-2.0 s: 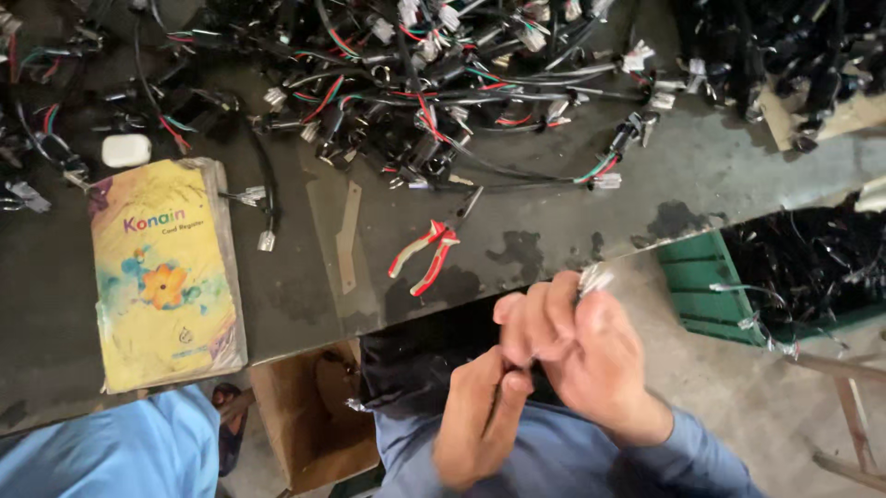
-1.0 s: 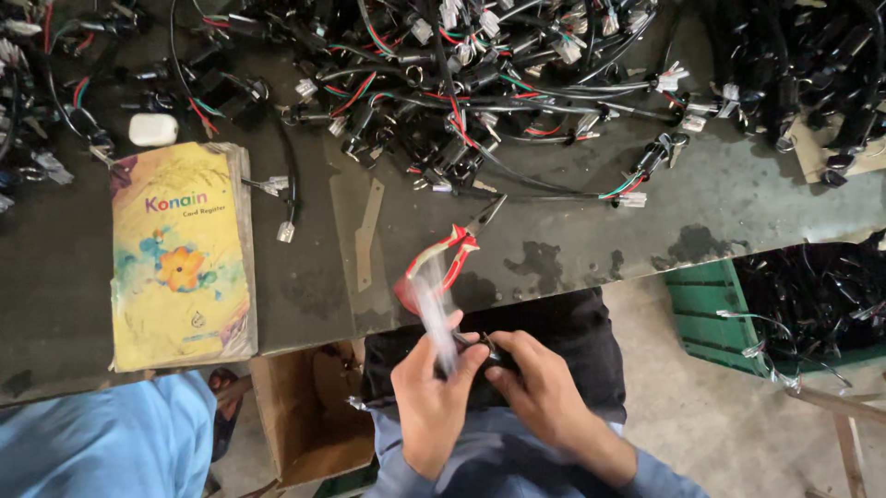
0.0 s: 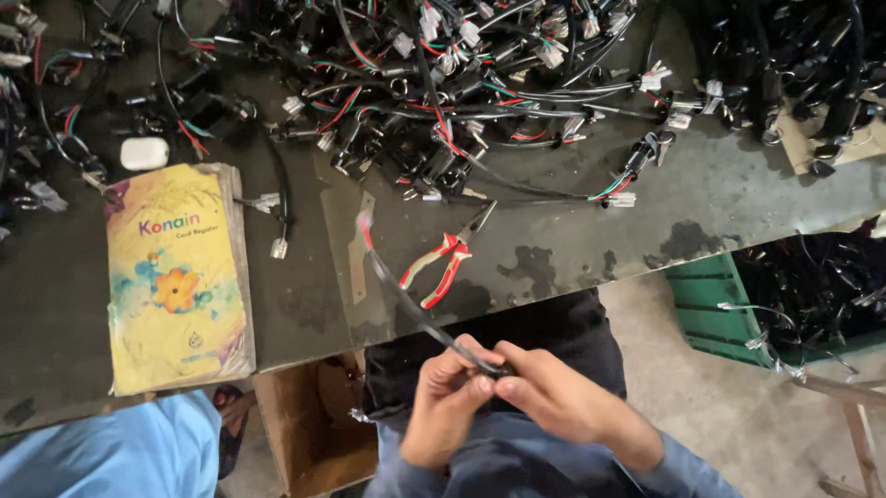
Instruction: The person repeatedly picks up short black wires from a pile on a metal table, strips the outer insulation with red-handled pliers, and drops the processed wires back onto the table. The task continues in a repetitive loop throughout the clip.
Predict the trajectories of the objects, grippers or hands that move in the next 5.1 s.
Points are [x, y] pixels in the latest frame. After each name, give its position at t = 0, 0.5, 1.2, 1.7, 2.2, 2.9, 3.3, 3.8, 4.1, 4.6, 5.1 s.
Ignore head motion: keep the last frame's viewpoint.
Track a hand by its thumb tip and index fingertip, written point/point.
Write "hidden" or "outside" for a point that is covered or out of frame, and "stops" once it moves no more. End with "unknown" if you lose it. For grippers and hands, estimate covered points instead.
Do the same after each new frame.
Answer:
red-handled needle-nose pliers: [450, 250] [457, 284] [480, 377] [478, 376] [497, 385] [422, 289] [402, 268] stops
black wire harness with key switch: [432, 329] [500, 262] [447, 295] [447, 287] [441, 384] hidden hidden hidden hidden hidden hidden
black wire harness with key switch: [586, 198] [586, 198] [586, 198] [586, 198] [586, 198] [586, 198] [576, 224] [519, 313] [548, 333] [405, 356] [429, 309]
left hand: [495, 376]/[498, 361] [466, 285]/[451, 279] [495, 386]/[483, 371] [497, 385]/[481, 371] [503, 382]/[500, 357] [450, 309]/[427, 267] [579, 256]/[592, 241] [492, 344]/[513, 354] [520, 383]/[514, 362] [396, 362]/[428, 366] [477, 347]/[461, 312]
right hand: [501, 385]/[502, 383] [533, 327]/[533, 295] [510, 359]/[503, 327] [517, 352]/[512, 319] [544, 430]/[545, 401] [652, 212]/[687, 186] [636, 257]/[678, 217] [531, 389]/[511, 352] [557, 317]/[542, 321] [490, 379]/[487, 356] [494, 366]/[487, 332]

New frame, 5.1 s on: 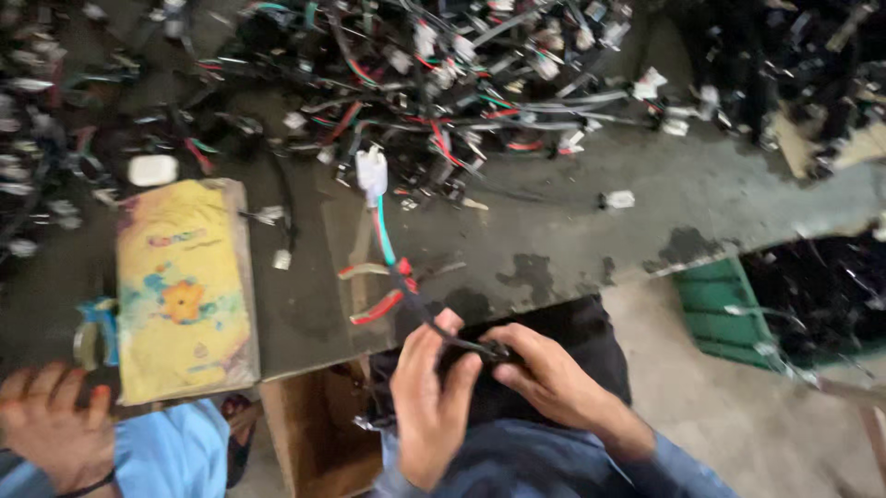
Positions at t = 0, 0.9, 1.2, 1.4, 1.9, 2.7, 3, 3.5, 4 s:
red-handled needle-nose pliers: [401, 279] [401, 279] [401, 279] [401, 279] [401, 279] [511, 367] [526, 352] [471, 389] [477, 376]
black wire harness with key switch: [426, 318] [423, 300] [424, 323] [426, 312] [494, 261] [504, 279] [508, 275] [449, 276] [456, 283]
left hand: [474, 355]/[457, 321] [476, 372]/[448, 329] [490, 360]/[492, 343] [485, 396]/[495, 370] [429, 308]/[380, 250] [520, 379]/[518, 341] [537, 357]/[534, 331] [484, 401]/[473, 384] [487, 389]/[476, 369]
right hand: [492, 374]/[485, 340] [494, 371]/[491, 337] [495, 372]/[502, 353] [498, 390]/[497, 374] [533, 348]/[523, 317] [545, 384]/[536, 324] [546, 359]/[538, 310] [507, 352]/[506, 320] [509, 363]/[508, 332]

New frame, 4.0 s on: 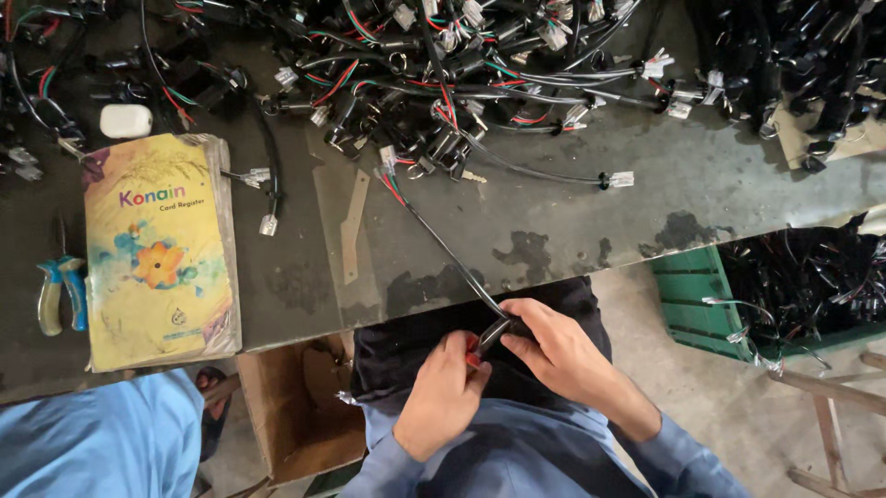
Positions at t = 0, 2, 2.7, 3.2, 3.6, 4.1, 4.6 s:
red-handled needle-nose pliers: [473, 356] [456, 309] [424, 219] stops
black wire harness with key switch: hidden hidden [455, 206] [500, 315] [529, 333] [459, 320] [407, 331]
left hand: [482, 369]/[472, 348] [475, 333]/[455, 298] [486, 295]/[465, 242] [483, 332]/[496, 324] [513, 359]/[510, 340] [450, 346]/[467, 361] [404, 354]/[433, 349]
right hand: [507, 343]/[508, 312] [743, 246]/[784, 221] [510, 320]/[504, 268] [491, 402]/[482, 361] [569, 306]/[543, 305] [483, 399]/[472, 369] [472, 378]/[467, 363]

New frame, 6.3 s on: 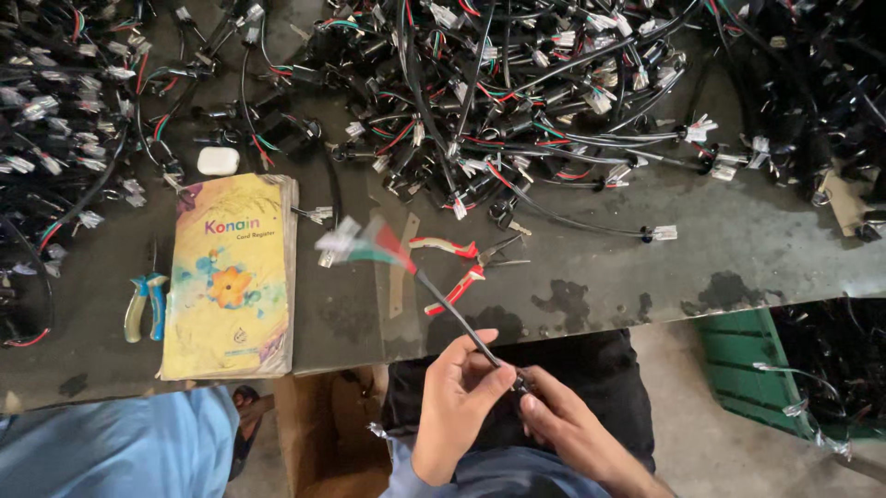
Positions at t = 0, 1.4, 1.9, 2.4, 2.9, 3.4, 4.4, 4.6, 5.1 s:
red-handled needle-nose pliers: [471, 263] [471, 263] [471, 263] [471, 263] [471, 263] [471, 263] [471, 263] [471, 263] [465, 385]
black wire harness with key switch: [454, 314] hidden [466, 335] [458, 322] [457, 305] [457, 364] [456, 327] [488, 328] [532, 307]
left hand: [510, 369]/[498, 334] [304, 431]/[298, 436] [467, 382]/[479, 391] [509, 377]/[500, 354] [511, 378]/[497, 343] [519, 399]/[517, 384] [524, 399]/[530, 389] [550, 403]/[547, 371] [490, 404]/[477, 395]
right hand: [520, 399]/[510, 377] [497, 463]/[475, 435] [493, 435]/[484, 373] [514, 402]/[512, 369] [520, 399]/[516, 379] [526, 401]/[530, 383] [537, 408]/[525, 395] [559, 410]/[545, 391] [553, 396]/[553, 371]

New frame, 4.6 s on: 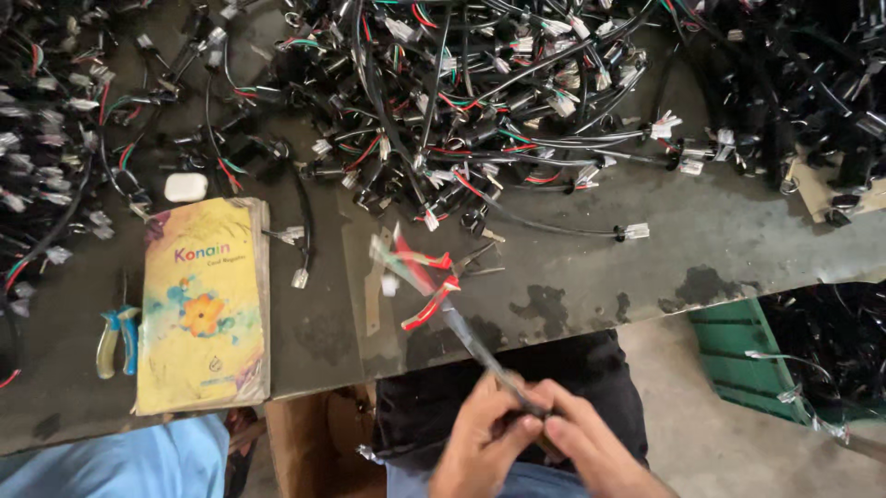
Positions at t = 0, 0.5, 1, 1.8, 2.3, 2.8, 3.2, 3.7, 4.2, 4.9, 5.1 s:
red-handled needle-nose pliers: [447, 273] [451, 403] [505, 415] [498, 415] [512, 416] [466, 369] [434, 292] [420, 289] stops
black wire harness with key switch: [471, 343] [513, 318] [470, 340] [460, 322] [449, 378] hidden hidden hidden hidden hidden hidden
tangled bunch of black wire harnesses: hidden hidden hidden hidden hidden hidden hidden [491, 17] [472, 6] [477, 39] [476, 37]
left hand: [535, 416]/[530, 383] [478, 419]/[465, 411] [517, 435]/[506, 416] [514, 425]/[499, 406] [524, 423]/[520, 397] [480, 379]/[461, 363] [461, 302]/[427, 271] stops
right hand: [548, 420]/[534, 402] [540, 406]/[539, 381] [534, 420]/[523, 376] [527, 400]/[530, 370] [545, 445]/[542, 422] [739, 283]/[760, 260] [490, 225]/[504, 191] [382, 59]/[389, 48] outside [478, 77]/outside [487, 79]/outside

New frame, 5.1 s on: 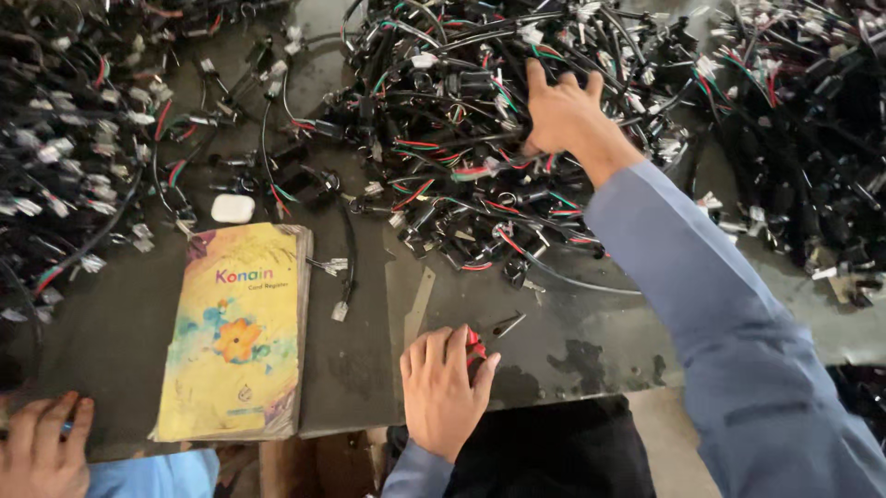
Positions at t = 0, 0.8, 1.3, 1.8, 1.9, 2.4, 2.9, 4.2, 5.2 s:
red-handled needle-nose pliers: [473, 343] [473, 343] [522, 383] [551, 330] stops
tangled bunch of black wire harnesses: [526, 118] [573, 126] [557, 260] [568, 222] stops
black wire harness with white connector: hidden hidden [361, 302] [361, 302] [361, 302] [297, 248] [376, 172] [435, 277] [510, 395]
left hand: [495, 358]/[464, 327] [508, 378]/[482, 341] [520, 397]/[506, 361] [479, 378]/[401, 279] [424, 353]/[341, 269] [292, 247]/[278, 229] [381, 176]/[364, 159] [415, 280]/[407, 273] [431, 411]/[445, 374]
right hand: [529, 153]/[545, 61] [647, 134]/[676, 90] [592, 364]/[582, 309] [594, 394]/[606, 362] [569, 448]/[581, 431] [571, 467]/[577, 457] [530, 480]/[533, 458] [527, 423]/[538, 351] [569, 360]/[565, 349]

